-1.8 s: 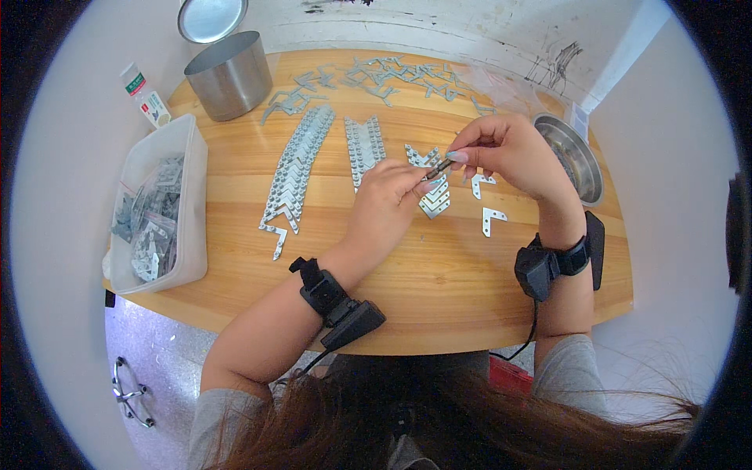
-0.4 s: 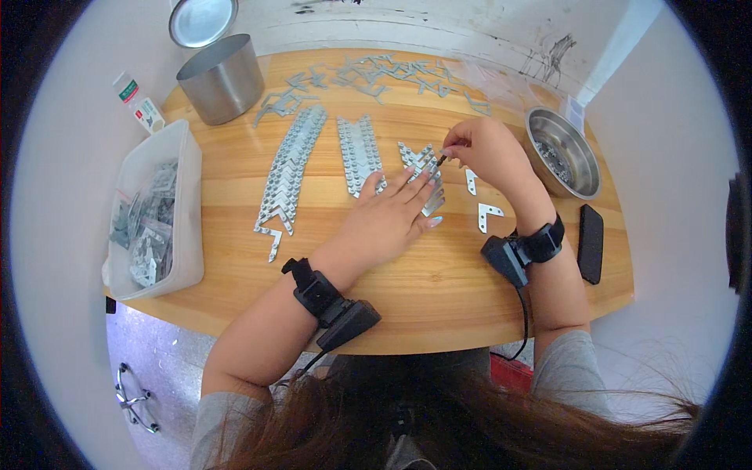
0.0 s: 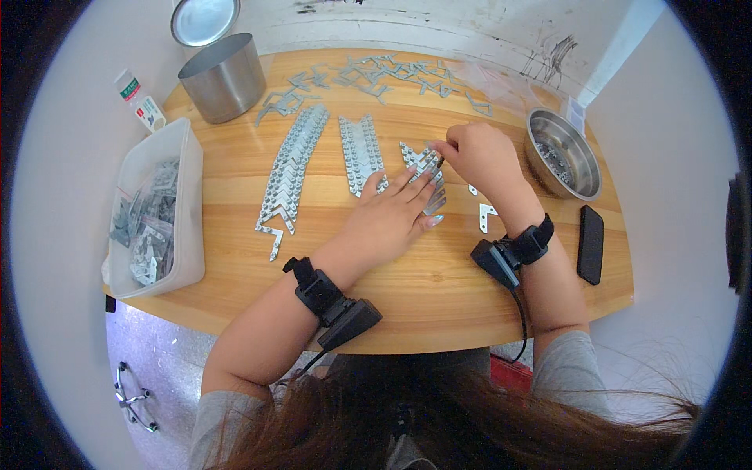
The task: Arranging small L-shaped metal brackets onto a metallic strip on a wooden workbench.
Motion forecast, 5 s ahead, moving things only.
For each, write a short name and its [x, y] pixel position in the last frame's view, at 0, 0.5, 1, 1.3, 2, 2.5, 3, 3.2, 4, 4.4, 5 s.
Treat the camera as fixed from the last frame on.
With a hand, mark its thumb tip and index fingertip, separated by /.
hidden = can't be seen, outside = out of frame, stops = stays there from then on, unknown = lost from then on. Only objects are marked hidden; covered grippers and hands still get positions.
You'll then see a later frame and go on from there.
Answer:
small dark screwdriver bit: [441, 161] [439, 161] [473, 133] [486, 152] [441, 161] [437, 169] [442, 157] [441, 163] [438, 165] [438, 161] [486, 148]
left hand: [428, 219]/[431, 184] [426, 220]/[431, 185] [428, 219]/[431, 185] [428, 217]/[430, 183] [427, 189]/[423, 167] [422, 192]/[429, 186] [422, 200]/[418, 163] [427, 220]/[425, 180] stops
right hand: [440, 150]/[456, 152] [448, 149]/[455, 144] [474, 124]/[486, 128] [489, 143]/[496, 142] [450, 149]/[456, 154] [450, 157]/[449, 158] [452, 150]/[450, 148] [453, 155]/[449, 150] [441, 153]/[449, 157] [436, 145]/[459, 152] [495, 144]/[496, 139]

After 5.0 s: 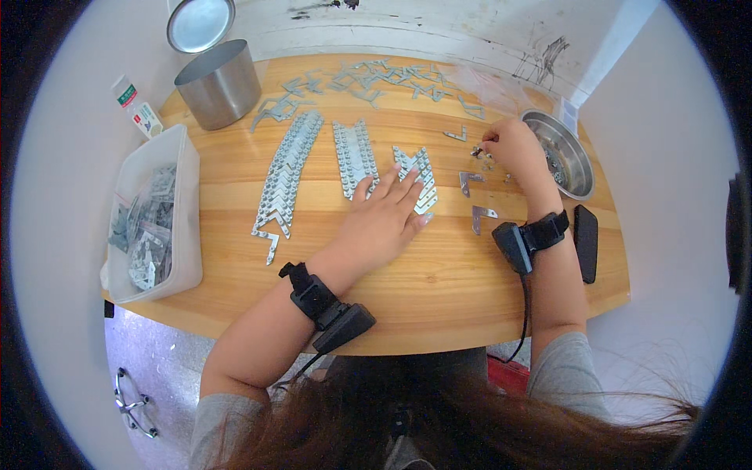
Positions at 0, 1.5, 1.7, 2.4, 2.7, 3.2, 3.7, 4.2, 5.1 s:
small dark screwdriver bit: [478, 150] [468, 154] [465, 157] [418, 179] [422, 174] [413, 176] [413, 170] [413, 175] [408, 174]
left hand: [420, 218]/[415, 182] [410, 201]/[411, 178] [410, 200]/[411, 178] [417, 199]/[408, 182] [414, 193]/[409, 194] [390, 159]/[411, 160] [394, 162]/[408, 158] [400, 168]/[417, 166] [391, 162]/[408, 161]
right hand: [486, 146]/[488, 140] [473, 148]/[477, 146] [470, 151]/[474, 150] [429, 172]/[429, 167] [435, 166]/[436, 160] [428, 169]/[429, 165] [431, 162]/[431, 157] [431, 168]/[429, 162] [428, 172]/[420, 167]

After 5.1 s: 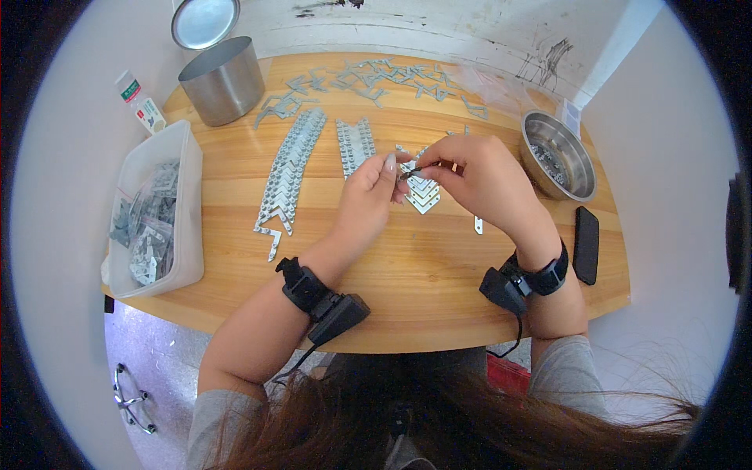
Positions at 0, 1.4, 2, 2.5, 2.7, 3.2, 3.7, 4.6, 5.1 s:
small dark screwdriver bit: [411, 173] hidden [405, 172] [411, 169] [416, 163] [491, 397] [482, 239] [463, 153] [413, 167]
left hand: [395, 160]/[411, 160] [430, 231]/[418, 184] [431, 232]/[417, 185] [431, 232]/[417, 183] [432, 231]/[419, 183] [434, 228]/[423, 180] [418, 222]/[414, 179] [395, 198]/[401, 172] [399, 189]/[392, 167]
right hand: [431, 171]/[423, 166] [419, 175]/[417, 165] [408, 160]/[417, 156] [409, 157]/[424, 160] [414, 149]/[434, 158] [497, 432]/[526, 411] outside/[613, 441] [471, 143]/[472, 145] [420, 155]/[422, 161]

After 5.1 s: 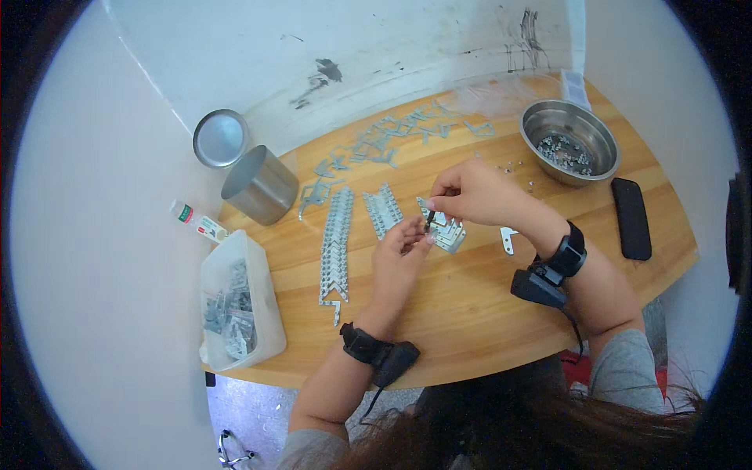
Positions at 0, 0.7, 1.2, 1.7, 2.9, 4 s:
left hand: [430, 237]/[419, 219] [415, 226]/[431, 225] [401, 224]/[424, 233] [414, 229]/[431, 242] [456, 253]/[439, 219] [463, 262]/[444, 227]
right hand: [431, 204]/[438, 208] [421, 198]/[428, 204] [419, 198]/[420, 201] [428, 205]/[425, 203] [432, 194]/[433, 190] [428, 206]/[425, 201]

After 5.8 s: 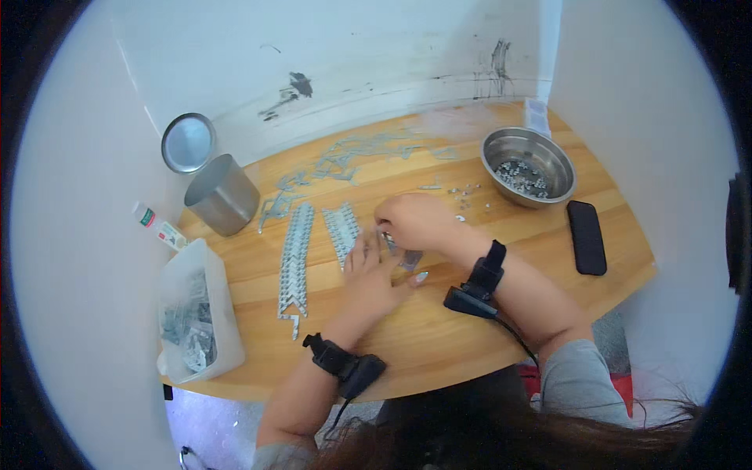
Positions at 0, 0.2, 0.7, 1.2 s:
small dark screwdriver bit: hidden [385, 214] [449, 186] [428, 188]
left hand: [417, 279]/[402, 245] [416, 277]/[401, 242] [406, 270]/[395, 232] [397, 258]/[381, 227]
right hand: [379, 228]/[386, 222] [388, 203]/[396, 202] [455, 177]/[452, 175] [435, 182]/[433, 181]

